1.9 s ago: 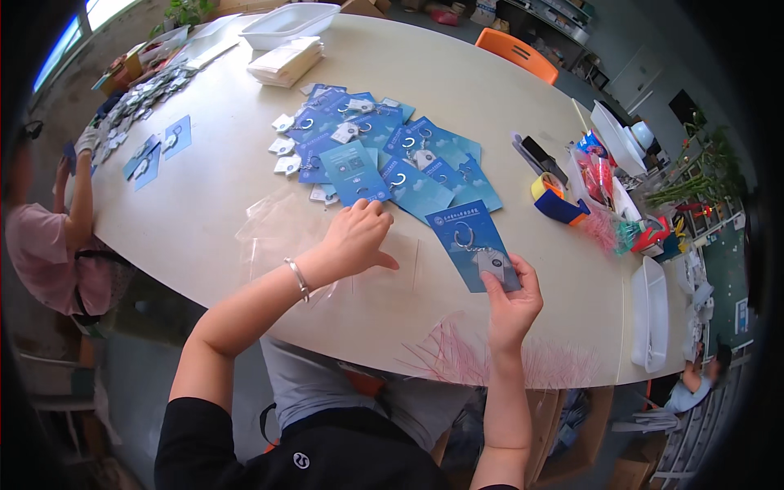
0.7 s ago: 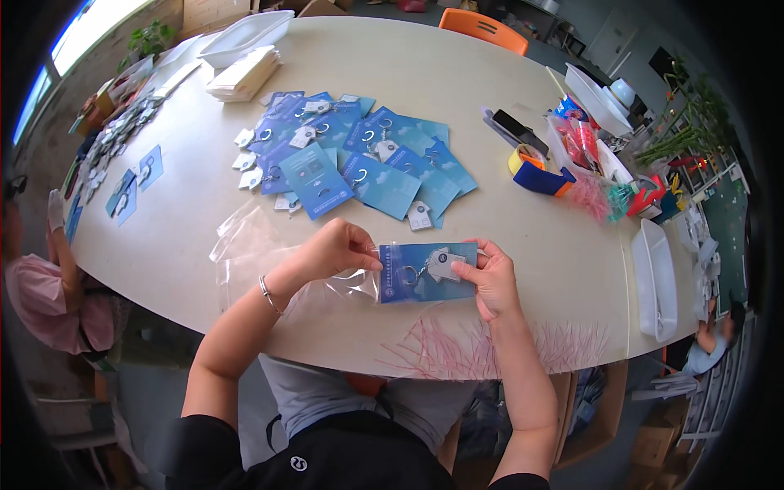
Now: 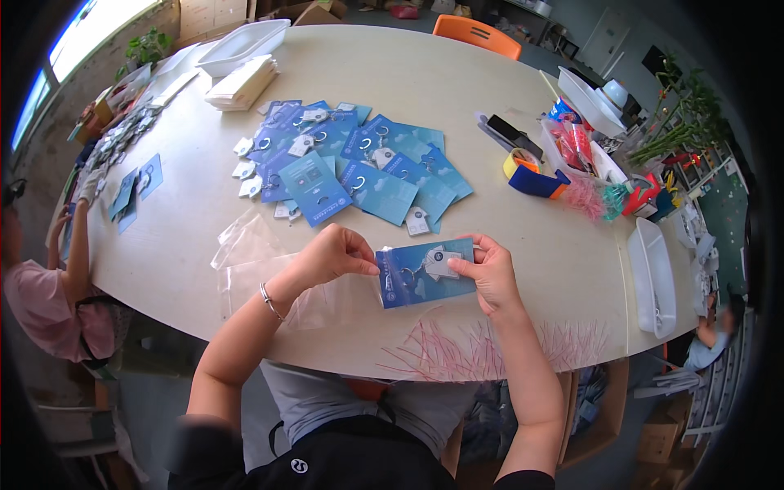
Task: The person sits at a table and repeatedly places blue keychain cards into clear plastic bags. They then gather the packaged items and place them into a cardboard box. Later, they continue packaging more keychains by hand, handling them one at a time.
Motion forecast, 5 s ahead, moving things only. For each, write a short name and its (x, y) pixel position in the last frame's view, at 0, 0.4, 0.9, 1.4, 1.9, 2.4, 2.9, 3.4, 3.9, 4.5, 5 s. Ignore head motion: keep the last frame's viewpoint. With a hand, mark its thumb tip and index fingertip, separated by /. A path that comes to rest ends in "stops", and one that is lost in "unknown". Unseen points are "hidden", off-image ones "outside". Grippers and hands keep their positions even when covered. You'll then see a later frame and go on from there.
blue keychain card: (426, 272) (427, 269) (427, 264) (423, 261) (400, 266) (391, 273) (390, 280) (390, 278) (386, 280) (355, 310) (432, 260)
clear plastic bag: (331, 282) (331, 285) (332, 281) (329, 282) (340, 283) (342, 282) (339, 283) (339, 282) (336, 284) (353, 312) (432, 260)
left hand: (375, 271)/(368, 266) (375, 267)/(356, 265) (376, 264)/(361, 265) (374, 260)/(355, 263) (382, 262)/(374, 255) (387, 250)/(382, 245) (387, 254)/(381, 248) (384, 260)/(380, 254) (369, 297)/(372, 284) (397, 299)/(395, 286) (464, 288)/(497, 256)
right hand: (449, 261)/(456, 239) (449, 259)/(455, 237) (448, 253)/(453, 229) (446, 251)/(450, 226) (420, 252)/(424, 229) (411, 262)/(417, 239) (408, 270)/(416, 251) (416, 269)/(414, 248) (414, 271)/(412, 252) (390, 279)/(379, 272) (473, 247)/(476, 242)

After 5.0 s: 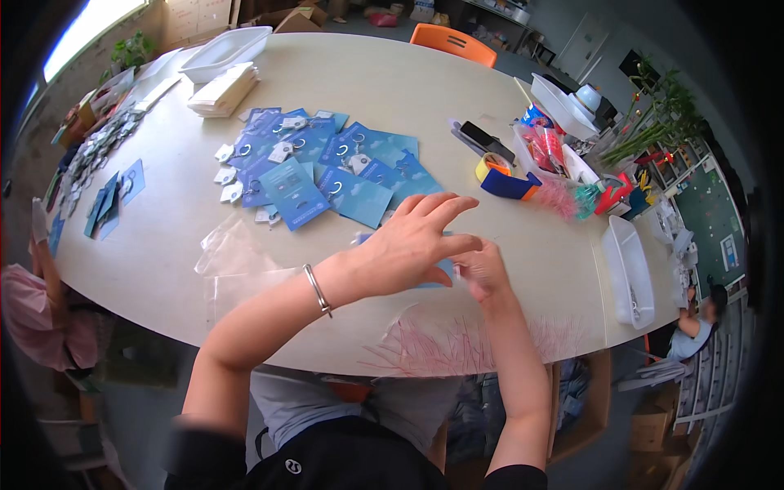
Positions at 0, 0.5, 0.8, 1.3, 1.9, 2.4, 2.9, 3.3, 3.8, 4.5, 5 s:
blue keychain card: (410, 261) (474, 208) stops
clear plastic bag: (410, 261) (478, 210) stops
blue keychain card: (294, 192) (294, 192) (294, 192) (294, 192) (294, 192) (294, 192) (294, 192) (283, 197) (293, 183) (358, 233) (342, 186)
clear plastic bag: hidden (263, 296) (263, 296) (263, 296) (263, 296) (268, 288) (260, 270) (258, 266) (262, 234) (264, 268) (298, 220)
left hand: (442, 284)/(472, 253) (258, 399)/(265, 404) (282, 393)/(281, 390) (281, 360)/(280, 359) (261, 404)/(265, 400) (274, 282)/(282, 255) (283, 269)/(279, 266) (287, 270)/(283, 264) (274, 239)/(268, 236) (293, 238)/(291, 241) (316, 216)/(315, 211)
right hand: (450, 248)/(452, 242) (502, 355)/(504, 347) (419, 404)/(420, 405) (413, 390)/(415, 392) (399, 408)/(404, 401) (327, 298)/(336, 298) (337, 213)/(355, 220) (325, 229)/(328, 197) (308, 208)/(330, 166) (375, 243)/(385, 227) (349, 240)/(358, 210)

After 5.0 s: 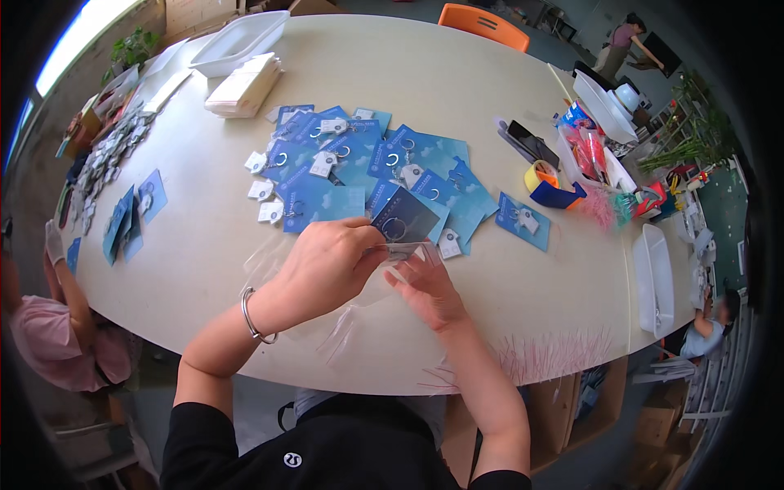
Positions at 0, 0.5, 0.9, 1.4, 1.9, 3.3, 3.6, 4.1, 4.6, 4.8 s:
blue keychain card: (405, 220) (433, 240) (422, 270) (393, 280) (366, 286) (523, 225) stops
clear plastic bag: (368, 272) (345, 279) (332, 295) (349, 299) (360, 286) (526, 229) stops
blue keychain card: (407, 210) (407, 210) (407, 210) (407, 210) (407, 210) (399, 219) (396, 222) (406, 241) (421, 267) (413, 275)
clear plastic bag: hidden hidden hidden hidden hidden (314, 305) (323, 299) (329, 297) (325, 305) (324, 306)
left hand: (379, 255)/(377, 248) (364, 264)/(351, 267) (372, 277)/(355, 280) (391, 269)/(387, 261) (421, 278)/(416, 270) (338, 293)/(342, 286) (342, 284)/(335, 279) (355, 281)/(343, 279) stops
right hand: (409, 271)/(413, 232) (452, 260)/(449, 255) (451, 272)/(448, 265) (415, 278)/(416, 253) (402, 292)/(398, 289) (401, 231)/(419, 198) (389, 264)/(436, 205) (432, 248)/(437, 232) (447, 268)/(443, 250) (441, 273)/(437, 255)

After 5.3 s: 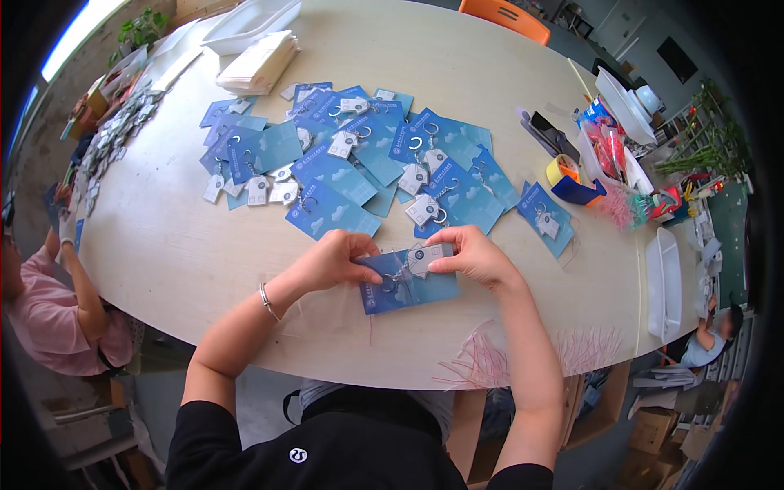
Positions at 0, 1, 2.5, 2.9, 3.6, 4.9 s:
blue keychain card: (408, 278) (369, 299) (542, 223) stops
clear plastic bag: (339, 296) (366, 300) (546, 229) stops
blue keychain card: (461, 197) (461, 197) (453, 193) (457, 200) (446, 185) (367, 229)
clear plastic bag: hidden hidden (329, 302) (331, 302) (326, 295) (365, 267)
left hand: (375, 278)/(371, 267) (397, 258)/(393, 256) (360, 289)/(364, 281) (362, 289)/(360, 282) (366, 280)/(364, 276) (358, 224)/(354, 251)
right hand: (429, 271)/(423, 248) (397, 275)/(389, 278) (423, 212)/(475, 174) (459, 218)/(480, 189) (448, 196)/(460, 185) (373, 276)/(407, 239)

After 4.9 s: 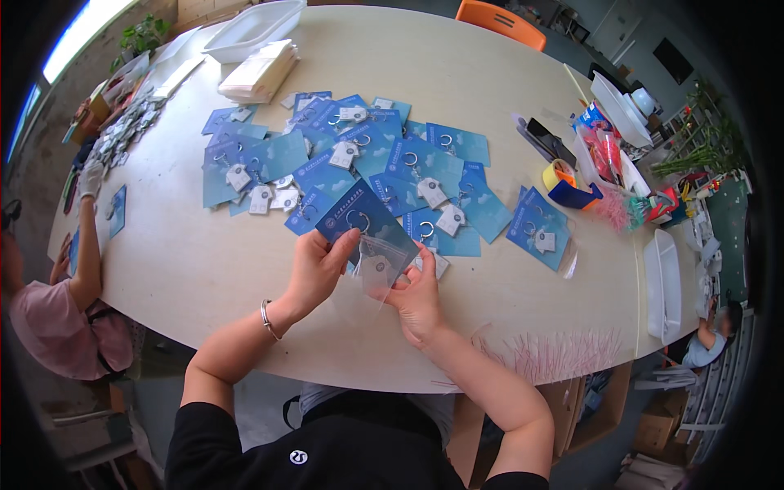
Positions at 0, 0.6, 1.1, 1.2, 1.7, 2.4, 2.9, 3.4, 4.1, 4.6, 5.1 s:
blue keychain card: (366, 234) (420, 256) (415, 264) (413, 268) (405, 276) (391, 278) (342, 306) (352, 295) (549, 230) stops
clear plastic bag: (365, 272) (340, 297) (335, 299) (335, 298) (340, 302) (337, 306) (339, 307) (355, 295) (549, 233) stops
left hand: (357, 230)/(354, 256) (369, 267)/(359, 265) (375, 275)/(363, 272) (375, 275)/(364, 271) (373, 270)/(371, 269) (369, 266)/(364, 264) (378, 265)/(373, 261) (413, 261)/(410, 259) (287, 96)/(270, 74) (266, 86)/(258, 87) (252, 87)/(255, 86)
right hand: (373, 281)/(406, 244) (453, 271)/(457, 254) (448, 270)/(447, 251) (446, 272)/(445, 251) (439, 266)/(430, 239) (422, 269)/(417, 258) (373, 293)/(382, 293) (391, 286)/(393, 286) (570, 249)/(568, 249) (594, 233)/(595, 228) (349, 131)/(346, 125)

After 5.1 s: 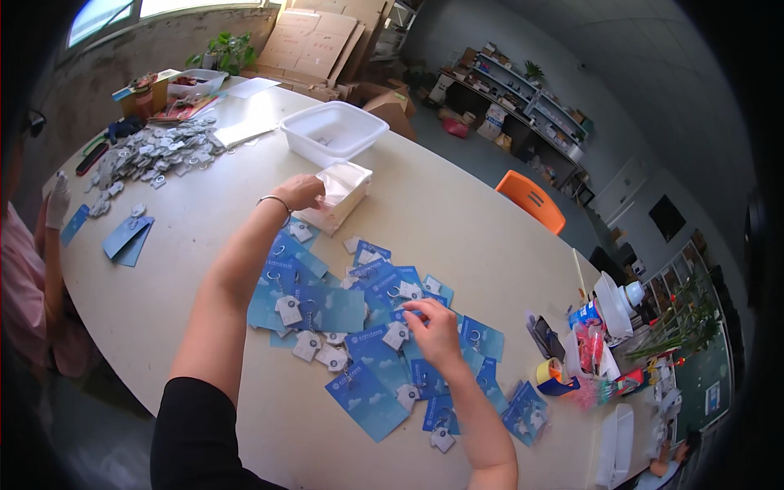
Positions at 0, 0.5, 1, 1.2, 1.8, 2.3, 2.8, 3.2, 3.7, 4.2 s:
bunch of clear plastic bags: (338, 186) (340, 187) (340, 184) (326, 195) (326, 326) (377, 484) (396, 484) (396, 473) (389, 471) (394, 478)
left hand: (316, 202)/(319, 201) (316, 196)/(318, 198) (313, 199)/(318, 198) (288, 207)/(297, 205) (269, 287)/(275, 288) (327, 474)/(340, 458) (358, 462)/(365, 474) (350, 483)/(395, 468) outside/(384, 459) outside/(386, 460)
right hand: (409, 313)/(407, 306) (329, 256)/(330, 248) (303, 228)/(317, 204) (303, 232)/(315, 209) (406, 330)/(375, 321) (418, 476)/(419, 443) (387, 488)/(390, 480) (403, 467)/(400, 442) (426, 453)/(429, 441) (421, 457)/(431, 459)

